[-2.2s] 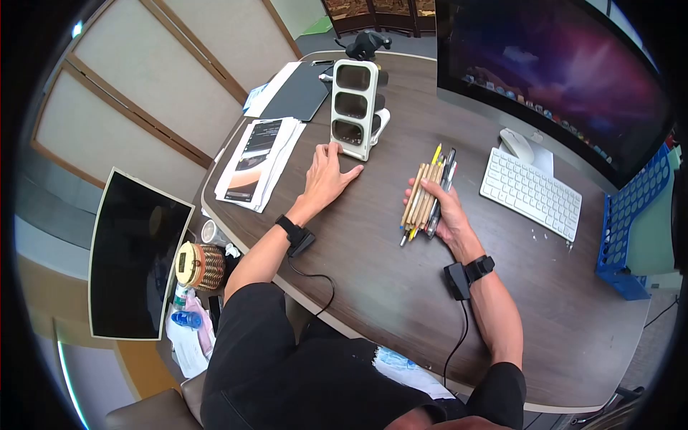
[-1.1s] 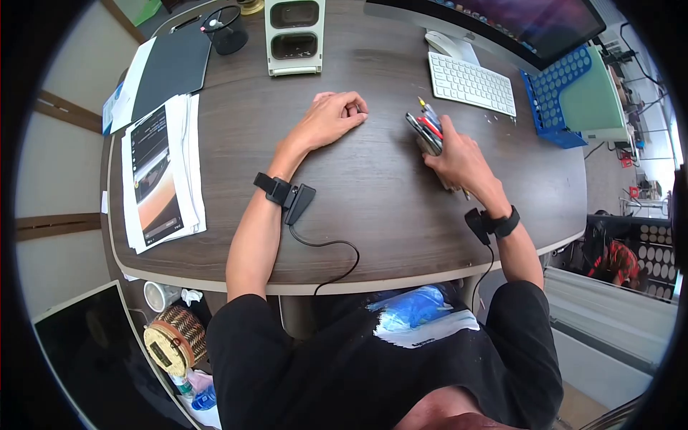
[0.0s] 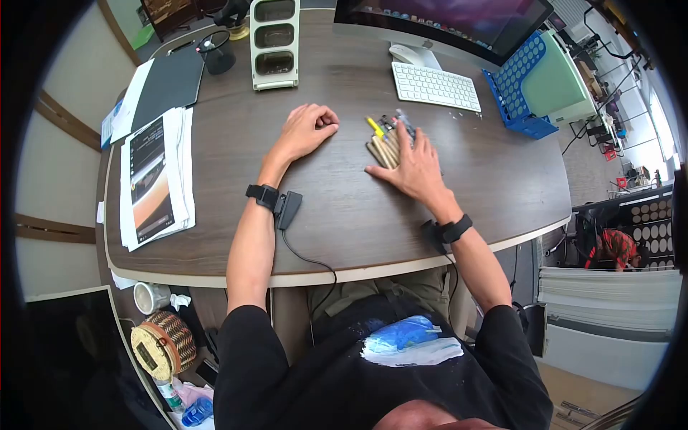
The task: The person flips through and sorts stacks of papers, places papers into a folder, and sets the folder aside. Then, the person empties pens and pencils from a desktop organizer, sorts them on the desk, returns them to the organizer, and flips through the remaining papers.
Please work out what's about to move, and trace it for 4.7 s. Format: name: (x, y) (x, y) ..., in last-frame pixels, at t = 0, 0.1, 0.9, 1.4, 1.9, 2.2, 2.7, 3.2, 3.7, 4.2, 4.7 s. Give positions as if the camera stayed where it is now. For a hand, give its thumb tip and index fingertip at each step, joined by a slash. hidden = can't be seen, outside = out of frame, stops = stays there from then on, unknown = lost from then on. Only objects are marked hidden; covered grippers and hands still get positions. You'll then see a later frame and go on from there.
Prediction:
bunch of pens and pencils: (389, 145) (379, 148) (389, 147) (384, 149) (393, 150) (389, 146) (377, 151) (387, 137) (391, 138) (381, 135) (379, 141)
right hand: (372, 167)/(402, 121) (376, 173)/(395, 124) (393, 179)/(400, 123) (396, 175)/(393, 125) (404, 142)/(405, 125) (396, 154)/(406, 114) (394, 188)/(388, 129) (407, 151)/(408, 121) (412, 143)/(422, 121) (386, 160)/(393, 109) (383, 151)/(390, 115)

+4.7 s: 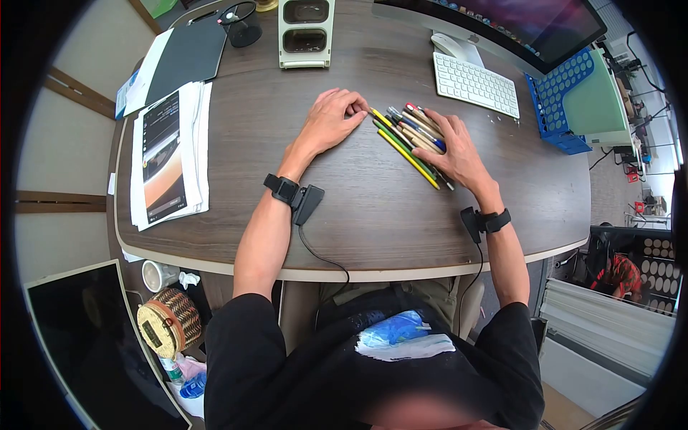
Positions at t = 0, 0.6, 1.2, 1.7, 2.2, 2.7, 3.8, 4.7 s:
bunch of pens and pencils: (414, 140) (411, 140) (419, 136) (412, 133) (418, 140) (423, 141) (431, 144) (429, 147)
right hand: (416, 152)/(429, 113) (422, 159)/(441, 115) (436, 153)/(443, 122) (414, 165)/(428, 117) (424, 184)/(448, 130) (455, 167)/(464, 124) (494, 144)/(490, 154) (505, 135)/(496, 160)

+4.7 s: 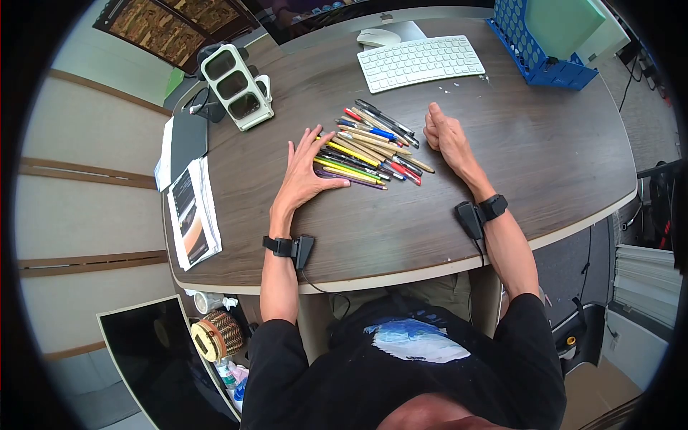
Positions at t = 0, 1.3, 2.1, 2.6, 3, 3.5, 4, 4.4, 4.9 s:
black-capped clear pen: (384, 117) (384, 117) (384, 117) (384, 117) (372, 110) hidden hidden hidden hidden
left hand: (349, 188)/(334, 135) (350, 188)/(334, 135) (348, 186)/(333, 136) (353, 187)/(335, 130) (369, 196)/(359, 128) (365, 193)/(381, 118) (366, 182)/(376, 108) (369, 167)/(355, 117) (369, 150)/(349, 125)
right hand: (433, 104)/(442, 136) (437, 100)/(412, 103) outside/(468, 417) (391, 201)/(390, 155) (372, 188)/(377, 125) (408, 190)/(409, 137) (405, 152)/(404, 139) (445, 124)/(440, 121) (451, 120)/(446, 118)

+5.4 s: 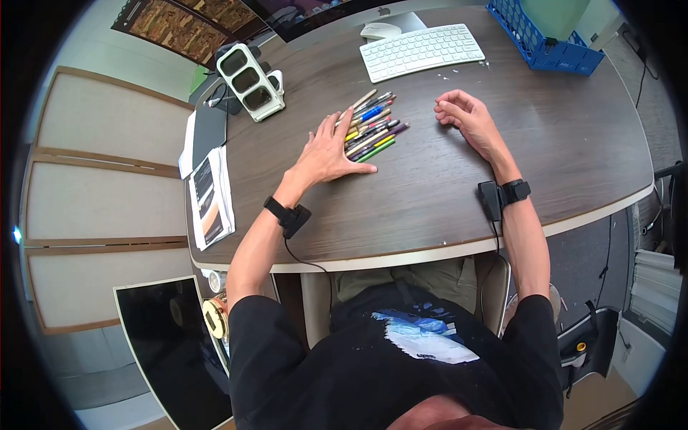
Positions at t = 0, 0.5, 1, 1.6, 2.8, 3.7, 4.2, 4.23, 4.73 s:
bunch of pens and pencils: (365, 131) (381, 153) (363, 159) (362, 159) (344, 158) stops
black-capped clear pen: hidden hidden hidden (376, 138) (385, 160) (436, 109) stops
red-capped clear pen: hidden hidden (366, 135) (368, 140) (362, 151) (362, 151) (362, 155) (362, 155) (369, 152)
blue-capped pen: (367, 116) (391, 140) (383, 142) (380, 156) (362, 164) stops
left hand: (372, 167)/(347, 109) (380, 184)/(378, 126) (359, 191)/(326, 139) (349, 186)/(341, 120) (312, 156)/(313, 149) (315, 153)/(318, 147) stops
right hand: (443, 103)/(437, 102) (429, 120)/(429, 108) (390, 190)/(388, 130) (381, 201)/(389, 143) (368, 171)/(386, 174) (367, 152)/(387, 156) (368, 161)/(387, 164) (367, 163)/(386, 165) (378, 161)/(389, 163)

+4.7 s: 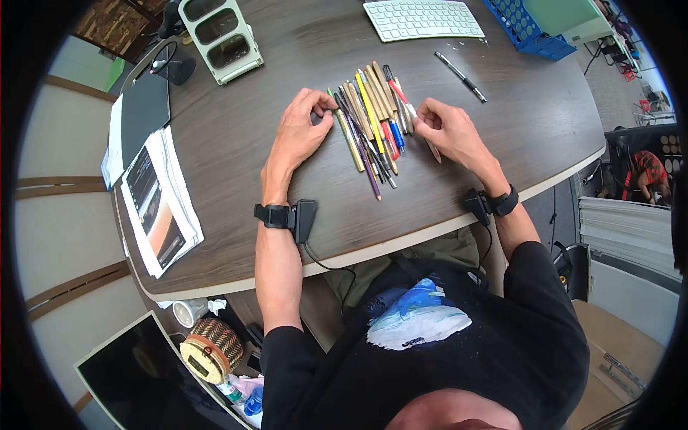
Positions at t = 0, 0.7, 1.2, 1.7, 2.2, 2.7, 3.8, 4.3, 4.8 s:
red-capped clear pen: (410, 114) (428, 107) (428, 111) (426, 112) (425, 101) (423, 101) stops
right hand: (417, 124)/(424, 127) (433, 112)/(418, 112) (431, 115)/(418, 116) (427, 118)/(413, 115) (426, 114)/(411, 110) (430, 109)/(413, 113) (427, 114)/(407, 110) stops

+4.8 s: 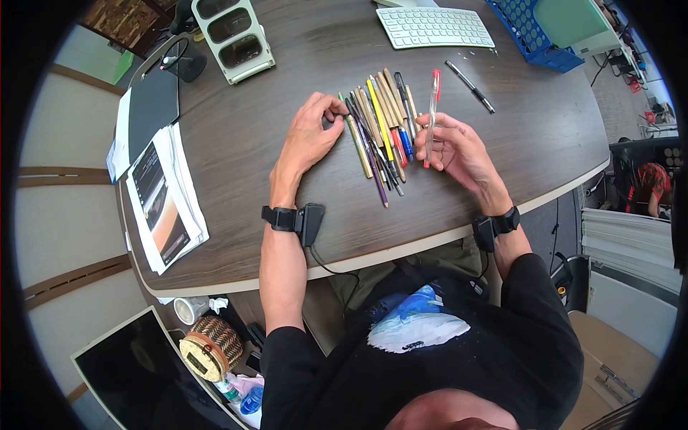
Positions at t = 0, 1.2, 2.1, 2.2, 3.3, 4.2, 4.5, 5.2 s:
red-capped clear pen: (432, 116) (462, 106) (472, 90) stops
blue-capped pen: (403, 137) (403, 137) (403, 137) (403, 137) (403, 137) (406, 135) (432, 123) (467, 102)
black-capped clear pen: (404, 100) (404, 100) (404, 100) (404, 100) (406, 96) (414, 109) (430, 112) (468, 95)
right hand: (435, 126)/(416, 122) (463, 116)/(458, 109) (484, 110)/(487, 94) (486, 102)/(490, 88) (424, 128)/(426, 113) (411, 151)/(420, 141) (447, 138)/(447, 135) (477, 120)/(484, 110)

